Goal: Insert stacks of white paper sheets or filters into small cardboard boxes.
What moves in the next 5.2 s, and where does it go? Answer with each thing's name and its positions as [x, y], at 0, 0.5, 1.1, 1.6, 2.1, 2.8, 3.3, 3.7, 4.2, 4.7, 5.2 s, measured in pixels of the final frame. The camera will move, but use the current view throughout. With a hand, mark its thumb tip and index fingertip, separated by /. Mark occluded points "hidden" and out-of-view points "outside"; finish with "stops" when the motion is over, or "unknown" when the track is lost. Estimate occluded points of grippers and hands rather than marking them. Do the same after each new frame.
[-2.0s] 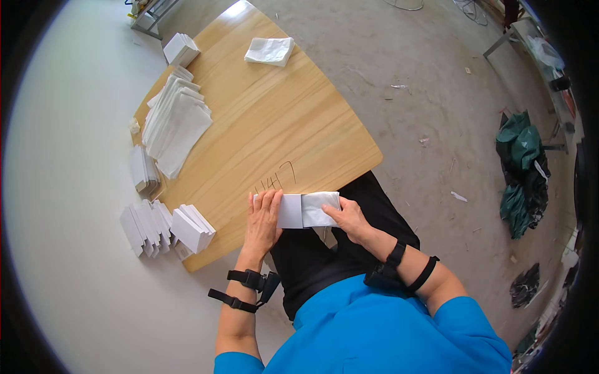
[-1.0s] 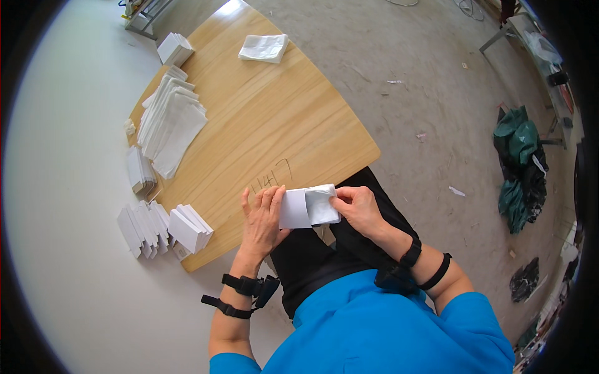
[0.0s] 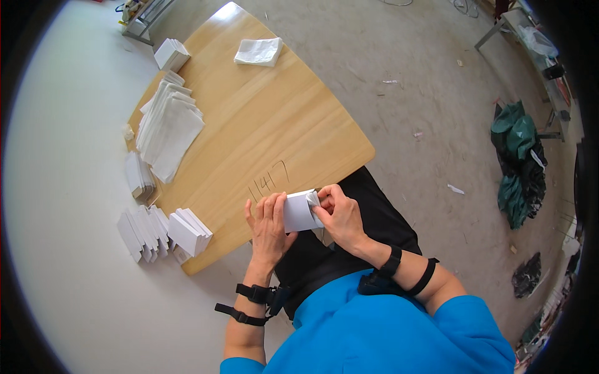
small white cardboard box: [294, 212] [291, 208] [296, 219] [287, 248] [289, 254] [287, 254] [280, 256] [284, 253] [270, 248] [264, 238] [261, 204]
left hand: [293, 232]/[284, 194] [297, 224]/[277, 194] [308, 231]/[278, 206] [314, 230]/[260, 246] [304, 246]/[256, 248] [305, 240]/[252, 251] [299, 245]/[246, 254] [297, 242]/[254, 249] [289, 237]/[241, 248] [291, 225]/[227, 237] [263, 214]/[252, 205]
right hand: [315, 207]/[321, 196] [313, 197]/[316, 186] [310, 208]/[310, 196] [289, 290]/[299, 291] [293, 295]/[295, 296] [302, 278]/[291, 268] [289, 288]/[281, 277] [302, 274]/[291, 266] [281, 280]/[261, 268] [282, 240]/[260, 210] [279, 202]/[267, 186]

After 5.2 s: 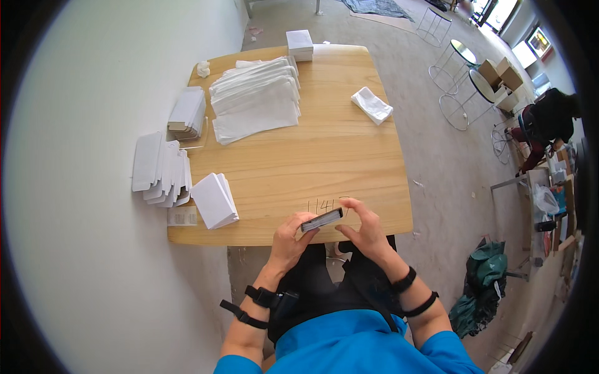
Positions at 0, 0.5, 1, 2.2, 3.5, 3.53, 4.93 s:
small white cardboard box: [322, 221] [327, 288] [321, 361] [292, 361] [297, 358] [298, 359] [313, 321]
folded stack of white paper filters: hidden hidden hidden [304, 358] [309, 358] [310, 359] [319, 323]
left hand: [316, 230]/[314, 217] [319, 303]/[319, 286] outside/[342, 323] outside/[321, 318] outside/[324, 318] outside/[325, 320] [289, 356]/[321, 293]
right hand: [339, 227]/[339, 210] [339, 291]/[343, 268] [334, 359]/[345, 328] outside outside/[374, 369] [369, 371]/[372, 365] [353, 325]/[362, 298]

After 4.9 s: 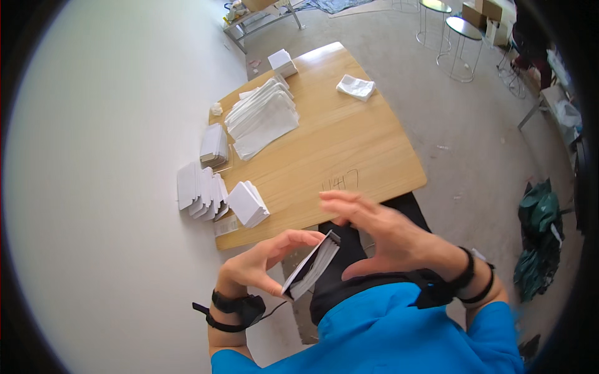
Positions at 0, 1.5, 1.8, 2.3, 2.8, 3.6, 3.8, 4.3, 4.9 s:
small white cardboard box: [311, 266] [366, 276] [362, 270] [358, 266] [362, 285] [361, 288] stops
folded stack of white paper filters: [316, 267] [363, 249] [365, 267] [359, 251] [363, 270] hidden hidden hidden hidden
left hand: [290, 300]/[317, 240] [354, 276]/[344, 252] [354, 288]/[332, 256] [352, 279]/[333, 250] [347, 283]/[343, 268] [346, 275]/[348, 265] [346, 276]/[349, 269] [346, 282]/[350, 273] [346, 282]/[351, 275]
right hand: [343, 261]/[327, 221] [383, 266]/[384, 243] [383, 274]/[384, 241] [380, 265]/[379, 235] [384, 269]/[380, 259] [375, 266]/[373, 261] [374, 265]/[374, 264] [377, 273]/[374, 269] [377, 272]/[375, 270]

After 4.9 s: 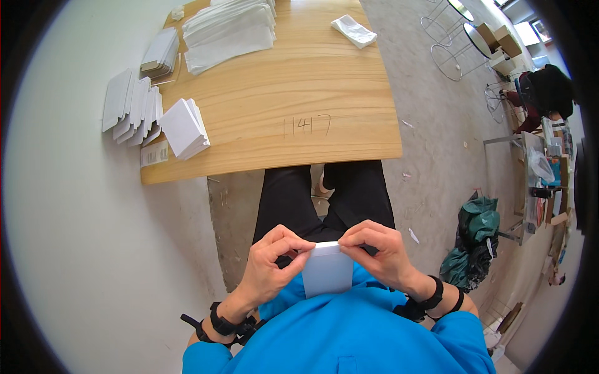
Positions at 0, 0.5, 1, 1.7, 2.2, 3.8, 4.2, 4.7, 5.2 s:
small white cardboard box: [328, 269] [326, 268] [327, 272] [287, 200] [199, 143] [175, 124] stops
small white cardboard box: [117, 100] [117, 100] [117, 100] [117, 100] [117, 100] [175, 73] [217, 30] [321, 110] [288, 108]
left hand: [307, 254]/[314, 247] [311, 264]/[311, 246] [311, 266]/[315, 254] [314, 229]/[263, 182] [194, 151]/[191, 143] [205, 79]/[220, 55] [237, 72]/[266, 42] [291, 106]/[301, 107] [297, 142]/[248, 74]
right hand: [345, 248]/[344, 246] [344, 256]/[340, 243] [344, 258]/[338, 249] [290, 182]/[295, 174] [221, 151]/[221, 137] [267, 24]/[253, 5] [380, 54]/outside [366, 123]/[384, 92] [317, 101]/[320, 94]

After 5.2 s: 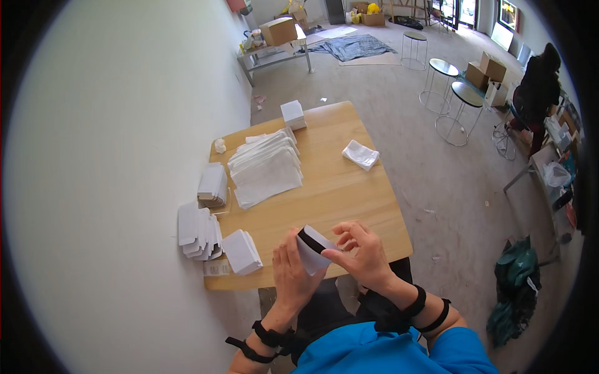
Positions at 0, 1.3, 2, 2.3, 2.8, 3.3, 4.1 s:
folded stack of white paper filters: [360, 154] [362, 154] [363, 156] [363, 156] [365, 153] [368, 187] [385, 275]
left hand: [325, 265]/[288, 230] [351, 157]/[337, 152] [354, 158]/[346, 159] [352, 158]/[344, 156] [353, 157]/[349, 155] [348, 191]/[347, 188] [306, 256]/[295, 224]
right hand: [329, 244]/[332, 237] [371, 167]/[379, 172] [371, 167]/[377, 170] [370, 167]/[377, 170] [374, 162]/[383, 166] [391, 201]/[358, 201] [392, 277]/[387, 271]

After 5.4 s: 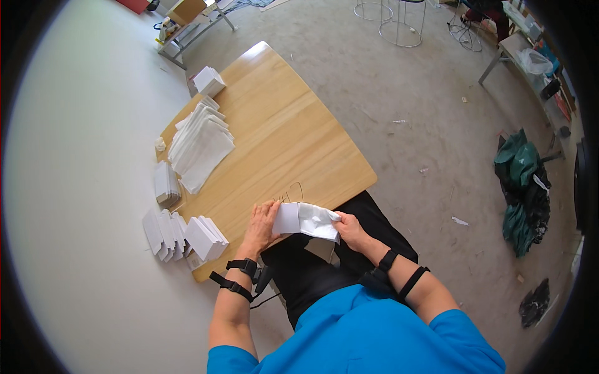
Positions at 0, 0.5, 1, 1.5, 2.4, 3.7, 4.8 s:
small white cardboard box: [282, 218] [279, 215] [280, 216] [281, 218] [285, 214] [292, 208] [291, 208]
folded stack of white paper filters: [318, 222] [320, 220] [318, 221] [318, 220] [322, 212] stops
left hand: [279, 235]/[279, 203] [307, 237]/[307, 214] [289, 232]/[285, 203] [281, 231]/[284, 201] [288, 230]/[287, 197] [329, 240]/[318, 216] [298, 226]/[299, 191]
right hand: [330, 220]/[324, 218] [328, 220]/[325, 216] [328, 218]/[324, 213] [324, 216]/[333, 210] [337, 206]/[336, 202] [343, 210]/[347, 204] [339, 210]/[343, 204]

